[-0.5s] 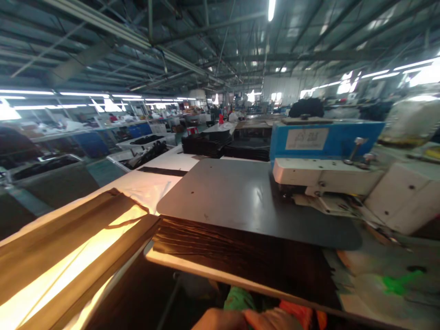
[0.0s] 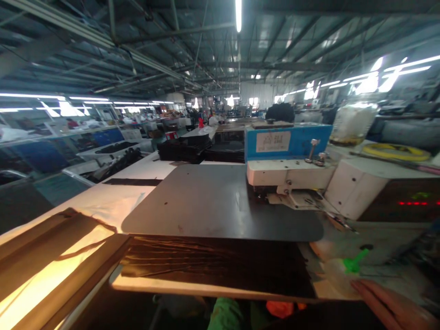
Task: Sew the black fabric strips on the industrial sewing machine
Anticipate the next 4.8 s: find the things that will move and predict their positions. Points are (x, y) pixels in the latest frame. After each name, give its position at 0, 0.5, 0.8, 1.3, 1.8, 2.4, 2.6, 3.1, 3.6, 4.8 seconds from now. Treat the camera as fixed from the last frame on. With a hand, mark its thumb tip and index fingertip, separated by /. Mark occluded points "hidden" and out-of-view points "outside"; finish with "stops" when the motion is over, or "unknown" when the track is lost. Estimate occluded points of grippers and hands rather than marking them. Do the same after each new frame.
black fabric strip: hidden (248, 312) (262, 319) (271, 265) (276, 255) (271, 260) (273, 261) (277, 258) (277, 255) (277, 252)

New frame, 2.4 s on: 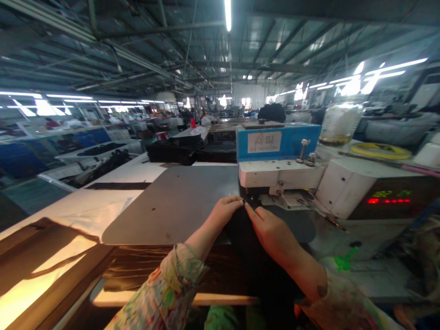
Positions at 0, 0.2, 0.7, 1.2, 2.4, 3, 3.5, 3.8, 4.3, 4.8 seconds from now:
black fabric strip: (265, 266) (267, 267) (271, 263) (271, 259) (271, 256) (271, 252) (270, 248) (268, 246) (265, 239) (261, 230)
left hand: (244, 202)/(246, 207) (243, 202)/(248, 206) (247, 209)/(249, 208) (251, 213)/(249, 205) (254, 214)/(252, 206) stops
right hand: (257, 219)/(243, 205) (257, 220)/(244, 206) (256, 208)/(249, 205) (254, 203)/(250, 199) stops

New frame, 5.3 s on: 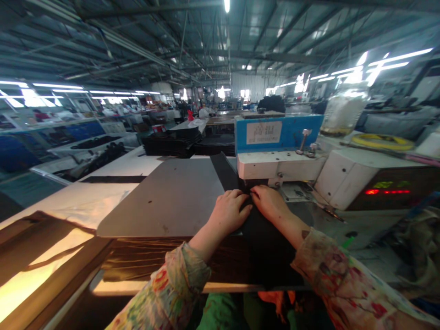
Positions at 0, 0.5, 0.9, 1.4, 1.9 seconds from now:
black fabric strip: (254, 213) (249, 199) (234, 183) (228, 174) (225, 170)
left hand: (252, 206)/(250, 198) (252, 206)/(250, 199) (252, 207)/(250, 199) (250, 207)/(249, 197) (237, 196)/(244, 193)

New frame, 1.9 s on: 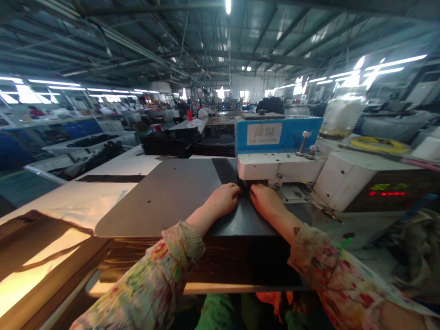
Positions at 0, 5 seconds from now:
right hand: (252, 192)/(251, 194) outside/(201, 323)

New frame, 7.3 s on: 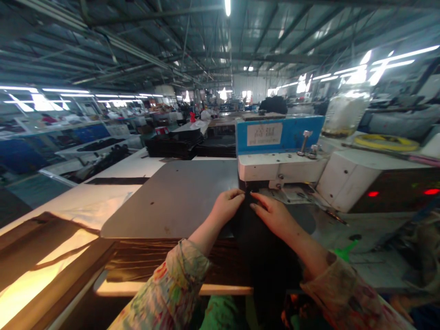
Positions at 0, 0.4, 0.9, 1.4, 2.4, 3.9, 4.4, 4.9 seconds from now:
black fabric strip: (267, 257) (265, 258) (263, 260) (264, 260) (271, 252) (270, 247) (269, 244) (268, 240)
left hand: (244, 196)/(248, 200) (246, 197)/(247, 203) (245, 196)/(245, 200) (245, 197)/(247, 202) (253, 208)/(250, 200) stops
right hand: (253, 204)/(249, 194) (253, 207)/(249, 195) (255, 212)/(246, 197) (258, 214)/(246, 199) (254, 196)/(248, 193) stops

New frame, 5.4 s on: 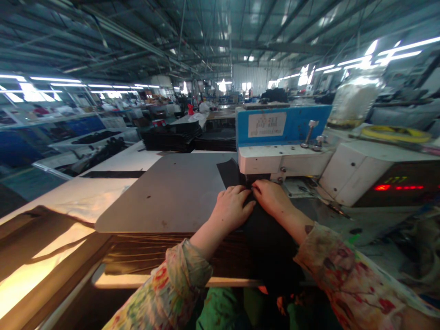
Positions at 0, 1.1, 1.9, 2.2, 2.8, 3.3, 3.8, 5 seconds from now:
black fabric strip: (265, 229) (260, 218) (257, 208) (254, 202) (241, 183) (232, 176) (227, 169) (225, 164)
left hand: (255, 203)/(253, 194) (255, 203)/(252, 194) (255, 203)/(252, 194) (255, 203)/(253, 195) (255, 203)/(252, 195) (255, 203)/(253, 195) (253, 202)/(252, 196) (231, 182)/(233, 182)
right hand: (254, 188)/(252, 189) (254, 188)/(253, 189) (254, 188)/(253, 190) (254, 188)/(253, 190) (254, 188)/(254, 191) (254, 188)/(254, 190) (254, 188)/(254, 191) (258, 196)/(253, 196)

